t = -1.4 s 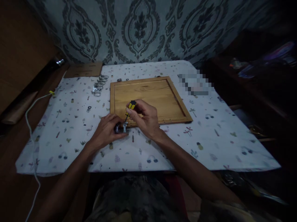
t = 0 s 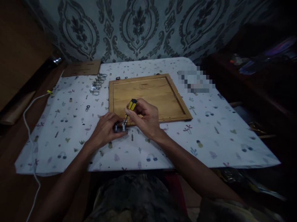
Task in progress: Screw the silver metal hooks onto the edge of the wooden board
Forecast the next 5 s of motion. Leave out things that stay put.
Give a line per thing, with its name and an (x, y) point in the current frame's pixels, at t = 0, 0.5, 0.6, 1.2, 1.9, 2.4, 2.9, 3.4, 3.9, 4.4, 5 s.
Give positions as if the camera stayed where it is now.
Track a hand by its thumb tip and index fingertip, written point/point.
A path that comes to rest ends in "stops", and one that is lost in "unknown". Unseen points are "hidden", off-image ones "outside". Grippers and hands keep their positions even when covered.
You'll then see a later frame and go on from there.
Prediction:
right hand: (122, 109)/(132, 114) (119, 113)/(127, 115) (118, 114)/(126, 115) (118, 112)/(124, 112) (118, 113)/(130, 113) (122, 108)/(132, 110) (118, 111)/(130, 111) (119, 111)/(121, 111) (115, 115)/(123, 109) (115, 113)/(121, 114) (120, 110)/(126, 114)

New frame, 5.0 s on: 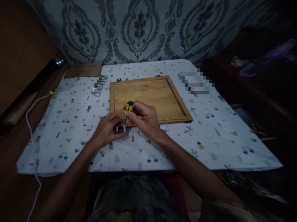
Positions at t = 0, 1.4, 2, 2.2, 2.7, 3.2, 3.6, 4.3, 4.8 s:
yellow and black screwdriver: (129, 112) (126, 113) (126, 113) (127, 114) (127, 111) (125, 111) (126, 110) (124, 111) (122, 108)
left hand: (126, 132)/(124, 125) (121, 126)/(122, 115) (130, 107)/(131, 108) (133, 110)/(133, 110) (129, 108)/(132, 108) (128, 111)/(129, 107) (127, 109)/(130, 107) (127, 110)/(128, 108) (123, 104)/(123, 100)
right hand: (121, 111)/(127, 115) (119, 110)/(130, 117) (121, 128)/(124, 127) (123, 135)/(124, 133) stops

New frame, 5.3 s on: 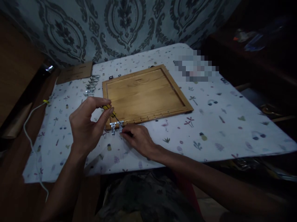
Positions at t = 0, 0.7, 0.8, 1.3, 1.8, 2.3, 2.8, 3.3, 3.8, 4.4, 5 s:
yellow and black screwdriver: (110, 111) (110, 111) (111, 110) (103, 111) (100, 116) stops
left hand: (111, 109)/(110, 105) (112, 109)/(113, 104) (113, 108)/(114, 104) (106, 110)/(106, 104) (102, 114)/(100, 108) (102, 114)/(101, 107) (103, 116)/(102, 110) (100, 111)/(100, 108) (97, 111)/(96, 109) (96, 112)/(94, 110) (100, 115)/(99, 112)

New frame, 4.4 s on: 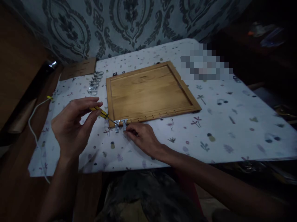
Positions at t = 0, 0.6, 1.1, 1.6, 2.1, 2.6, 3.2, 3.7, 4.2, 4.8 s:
yellow and black screwdriver: (102, 113) (104, 114) (104, 114) (105, 115) (104, 115) (104, 112) (106, 113) (109, 112) hidden hidden
left hand: (101, 110)/(100, 106) (105, 112)/(105, 109) (104, 112)/(105, 107) (109, 111)/(110, 108) (105, 104)/(107, 107) (103, 90)/(108, 108) (117, 95)/(112, 102) (119, 96)/(115, 102) unknown
right hand: (127, 132)/(124, 134) (126, 132)/(124, 133) (126, 132)/(124, 133) (126, 131)/(124, 133) (126, 132)/(123, 132) (126, 132)/(123, 132) (126, 132)/(124, 132) (126, 132)/(123, 132) (126, 133)/(124, 133) (125, 133)/(123, 126)

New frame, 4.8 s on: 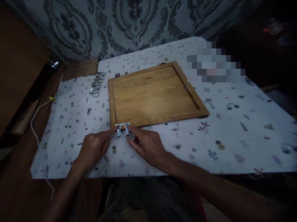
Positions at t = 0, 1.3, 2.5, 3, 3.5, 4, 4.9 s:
yellow and black screwdriver: hidden (94, 131) (100, 126) (102, 125) (108, 117) (109, 117) (108, 121)
left hand: (107, 137)/(118, 128) (90, 127)/(81, 118) (95, 119)/(94, 119) (98, 116)/(102, 110) (112, 113)/(111, 109) (115, 111)/(111, 112) (110, 121)/(113, 114)
right hand: (128, 137)/(125, 129) (127, 141)/(129, 143) (129, 138)/(128, 137) stops

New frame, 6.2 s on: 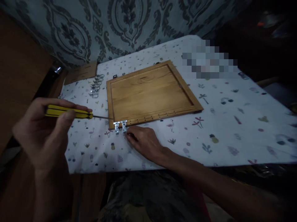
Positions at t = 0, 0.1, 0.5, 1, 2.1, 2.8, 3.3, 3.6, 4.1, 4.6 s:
yellow and black screwdriver: (80, 117) (78, 116) (91, 125) (105, 121) (111, 116) (115, 114) (114, 114) (99, 114) (91, 122) (87, 117)
right hand: (128, 135)/(126, 135) (128, 135)/(126, 135) (128, 137)/(127, 137) (127, 138)/(127, 139) (127, 137)/(127, 138) (126, 138)/(127, 138) (126, 138)/(127, 138) (128, 138)/(127, 138) (128, 135)/(128, 137) (132, 122)/(132, 126)

